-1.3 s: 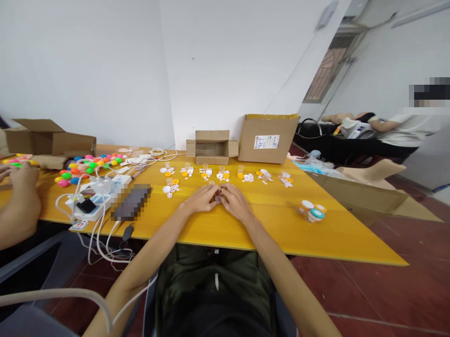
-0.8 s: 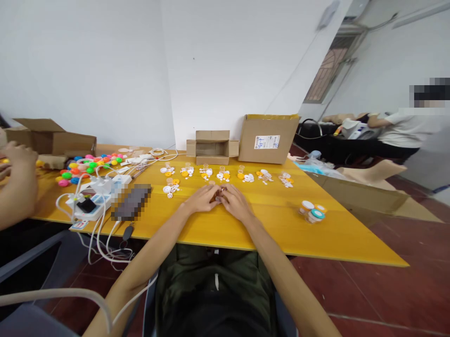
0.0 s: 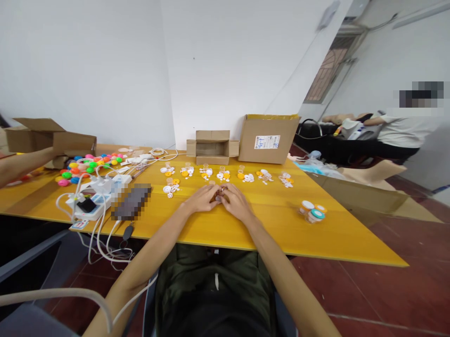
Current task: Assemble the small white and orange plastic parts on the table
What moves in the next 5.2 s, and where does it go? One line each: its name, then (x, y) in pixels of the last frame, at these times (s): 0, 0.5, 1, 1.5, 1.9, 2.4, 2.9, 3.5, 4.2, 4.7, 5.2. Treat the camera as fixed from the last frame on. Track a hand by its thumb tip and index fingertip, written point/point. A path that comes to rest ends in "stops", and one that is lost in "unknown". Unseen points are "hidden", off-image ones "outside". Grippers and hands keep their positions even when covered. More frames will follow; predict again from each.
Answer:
left hand: (218, 202)/(221, 196) (217, 202)/(220, 197) (217, 202)/(220, 196) (217, 201)/(221, 196) (212, 200)/(221, 192) (198, 186)/(208, 177) (201, 189)/(205, 184) (202, 188)/(207, 185) (219, 200)/(221, 193) (217, 201)/(222, 191) (217, 201)/(222, 189)
right hand: (220, 197)/(216, 198) (219, 196)/(215, 197) (219, 196)/(215, 196) (222, 192)/(218, 194) (226, 190)/(222, 192) (231, 190)/(227, 190) (230, 190)/(225, 189) (231, 191)/(228, 190) (227, 185)/(228, 192) (223, 188)/(225, 194) (223, 190)/(225, 193)

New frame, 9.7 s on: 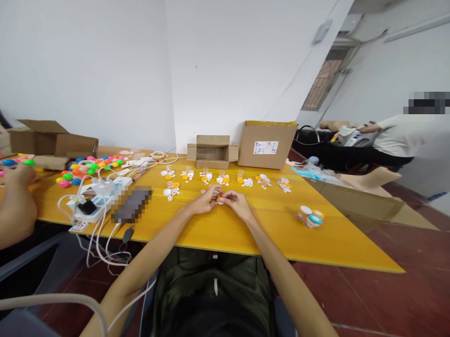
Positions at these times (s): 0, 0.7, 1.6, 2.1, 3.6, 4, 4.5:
left hand: (218, 206)/(222, 191) (219, 206)/(223, 191) (219, 206)/(222, 191) (214, 200)/(221, 187) (206, 191)/(207, 193) (209, 188)/(208, 188) (215, 187)/(213, 187)
right hand: (218, 199)/(222, 200) (217, 200)/(221, 199) (216, 201)/(218, 198) (222, 195)/(222, 194) (220, 193)/(216, 195) (223, 190)/(218, 190) (217, 191)/(212, 193)

